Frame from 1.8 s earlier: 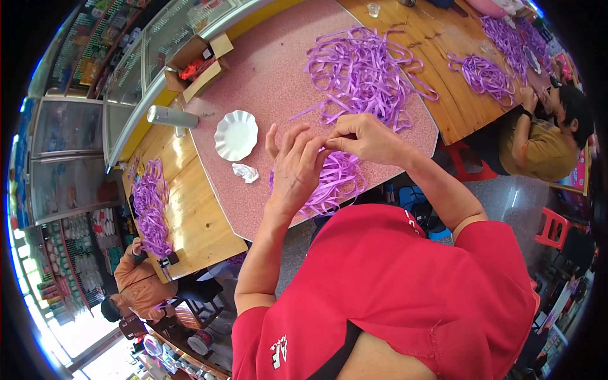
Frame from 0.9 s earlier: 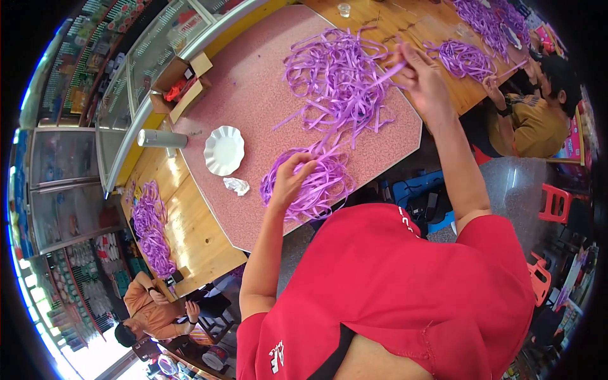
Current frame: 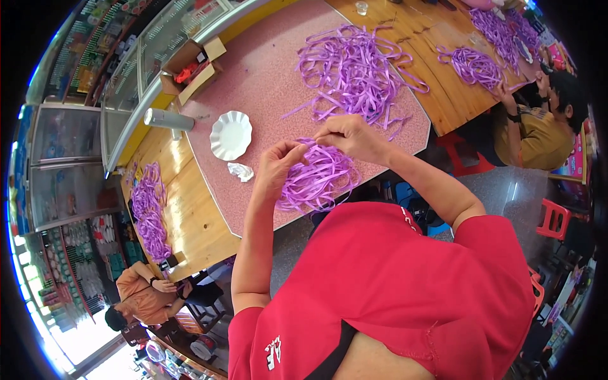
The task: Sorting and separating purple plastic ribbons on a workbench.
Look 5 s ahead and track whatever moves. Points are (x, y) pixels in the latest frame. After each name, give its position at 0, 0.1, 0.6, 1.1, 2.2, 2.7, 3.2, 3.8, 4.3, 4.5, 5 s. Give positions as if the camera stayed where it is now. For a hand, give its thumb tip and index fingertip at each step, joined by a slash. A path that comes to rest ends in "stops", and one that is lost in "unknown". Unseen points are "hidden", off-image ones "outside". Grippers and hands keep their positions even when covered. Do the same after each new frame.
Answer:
left hand: (304, 147)/(306, 148) (302, 147)/(305, 154) (295, 131)/(314, 147) (308, 141)/(315, 150) (312, 149)/(307, 142) (298, 136)/(306, 135) (304, 143)/(303, 140) (308, 134)/(303, 132) (306, 139)/(300, 135) (307, 141)/(301, 137) (311, 145)/(306, 140)
right hand: (323, 145)/(318, 136) (323, 146)/(320, 139) (321, 144)/(320, 139) (324, 143)/(319, 137) (315, 137)/(317, 145) (316, 144)/(314, 138) (315, 144)/(314, 137) (316, 128)/(314, 134) (316, 138)/(315, 133) stops

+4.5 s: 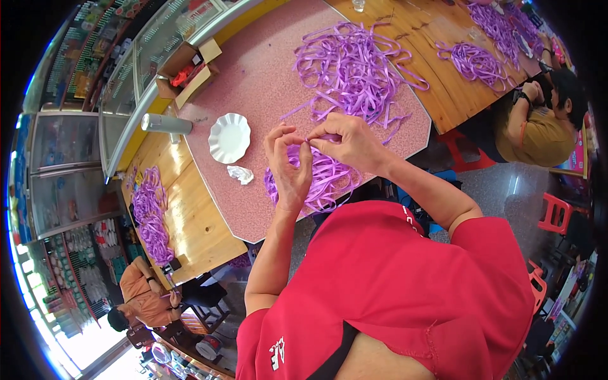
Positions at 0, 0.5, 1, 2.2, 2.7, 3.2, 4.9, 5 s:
purple plastic ribbon: (308, 142) (308, 143) (315, 146) (346, 155) (342, 154) (328, 152) (363, 112) (353, 115)
left hand: (306, 145)/(300, 141) (310, 149)/(305, 144) (314, 153)/(312, 146) (285, 180)/(275, 173) (343, 164)/(343, 137) (255, 187)/(264, 191) (270, 132)/(279, 119) (245, 140)/(252, 128)
right hand: (318, 143)/(315, 136) (316, 145)/(313, 143) (318, 152)/(322, 158) (385, 142)/(385, 137) (347, 156)/(344, 157) (390, 125)/(390, 127) (452, 108)/(447, 97) (463, 107)/(460, 98)

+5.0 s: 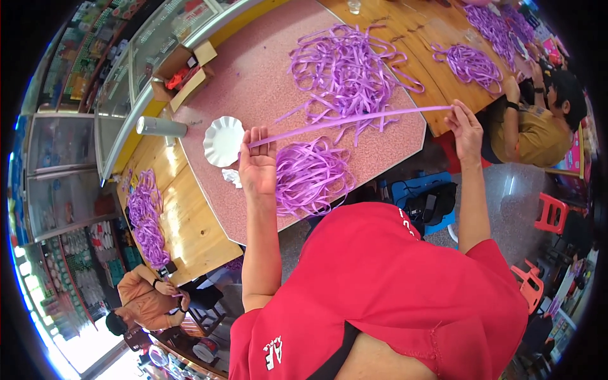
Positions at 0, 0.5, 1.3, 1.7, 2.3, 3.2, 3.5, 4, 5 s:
purple plastic ribbon: (348, 119) (360, 143) (362, 115) (350, 127) (318, 137) (307, 140) (314, 145) (315, 149) (311, 159)
left hand: (240, 144)/(247, 131) (249, 144)/(259, 130) (316, 107)/(340, 91) (230, 143)/(241, 130) (306, 142)/(315, 129) (289, 142)/(296, 134) (303, 151)/(305, 140) (310, 156)/(309, 148) (308, 161)/(307, 161)
right hand: (459, 110)/(455, 101) (464, 115)/(460, 107) (416, 120)/(410, 108) (478, 117)/(476, 112) (348, 136)/(338, 126) (328, 140)/(319, 130) (322, 144)/(314, 138) (325, 147)/(318, 139) (320, 158)/(313, 153)

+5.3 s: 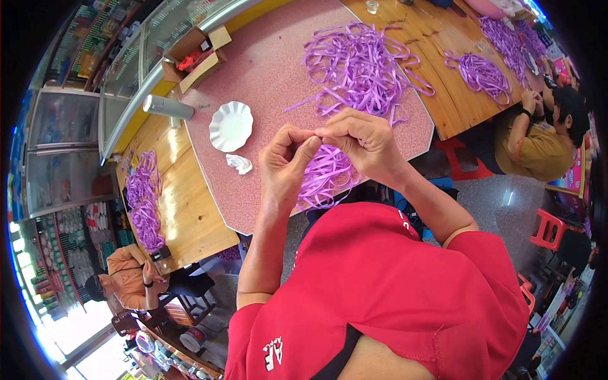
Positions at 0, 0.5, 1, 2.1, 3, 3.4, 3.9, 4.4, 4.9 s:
purple plastic ribbon: (321, 141) (322, 136) (310, 154) hidden hidden hidden hidden hidden hidden
purple plastic ribbon: hidden hidden (366, 123) (369, 125) (341, 122) (336, 115) (330, 123) (333, 120) (339, 123)
left hand: (318, 139)/(317, 139) (318, 142)/(316, 135) (276, 157)/(272, 154) (346, 153)/(344, 145) (326, 114)/(336, 133) (333, 114)/(344, 129) (323, 111)/(333, 125) (334, 122)/(333, 125) (335, 134)/(329, 133)
right hand: (328, 138)/(323, 132) (329, 144)/(323, 131) (366, 116)/(368, 113) (381, 117)/(383, 113) (350, 119)/(350, 114) (343, 118)/(342, 113) (344, 126)/(344, 119) (345, 125)/(342, 117) (347, 116)/(343, 113)

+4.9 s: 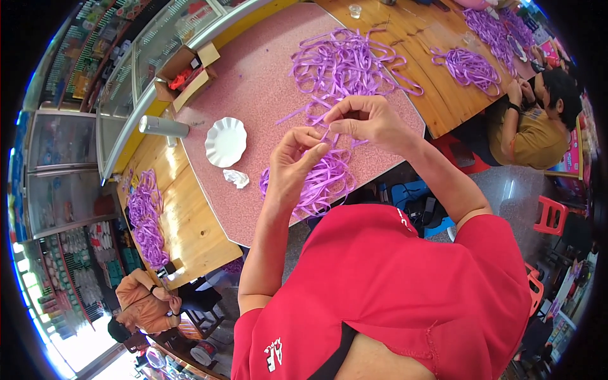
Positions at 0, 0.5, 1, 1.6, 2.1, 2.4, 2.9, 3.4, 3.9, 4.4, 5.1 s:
purple plastic ribbon: (326, 134) (312, 130) (312, 130) (314, 137) (314, 147) (317, 142) (312, 141) stops
left hand: (322, 145)/(317, 145) (314, 141)/(311, 140) (310, 143)/(310, 141) (312, 143)/(310, 140) (303, 144)/(311, 143) (313, 149)/(314, 144) (311, 145)/(311, 140) (313, 147)/(308, 146) (316, 143)/(308, 140) (309, 142)/(304, 137) (306, 140)/(309, 140)
right hand: (333, 126)/(329, 124) (317, 130)/(316, 132) (317, 129)/(317, 134) (324, 125)/(317, 135) (323, 153)/(324, 148) (322, 146)/(324, 144) (320, 135)/(320, 135) (321, 134)/(318, 145) (321, 132)/(319, 141) (319, 129)/(313, 137) (322, 140)/(318, 136)

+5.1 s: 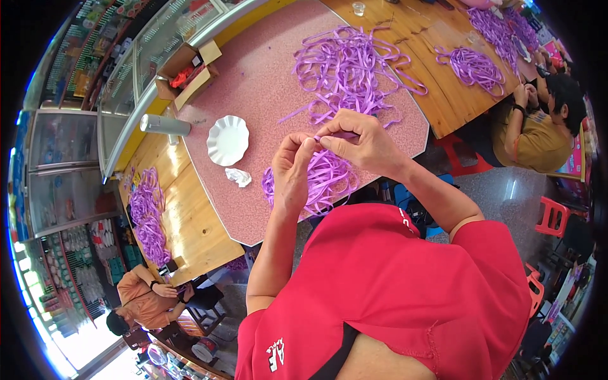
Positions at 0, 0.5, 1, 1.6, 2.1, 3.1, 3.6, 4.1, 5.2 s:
purple plastic ribbon: (317, 139) (316, 140) (318, 143) (318, 141) (320, 145) (328, 147) (336, 148) (369, 44) (352, 112)
left hand: (310, 140)/(312, 141) (308, 140)/(313, 142) (312, 143)/(314, 144) (317, 147)/(313, 143) (319, 148)/(314, 148) (327, 151)/(320, 144) (330, 159)/(324, 160) (348, 76)/(352, 69) (261, 142)/(261, 145)
right hand: (326, 141)/(322, 136) (326, 142)/(324, 139) (326, 143)/(325, 141) (327, 141)/(325, 139) (327, 146)/(325, 141) (339, 147)/(340, 143) (349, 133)/(353, 132) (503, 10)/(487, 3) (461, 91)/(458, 89)

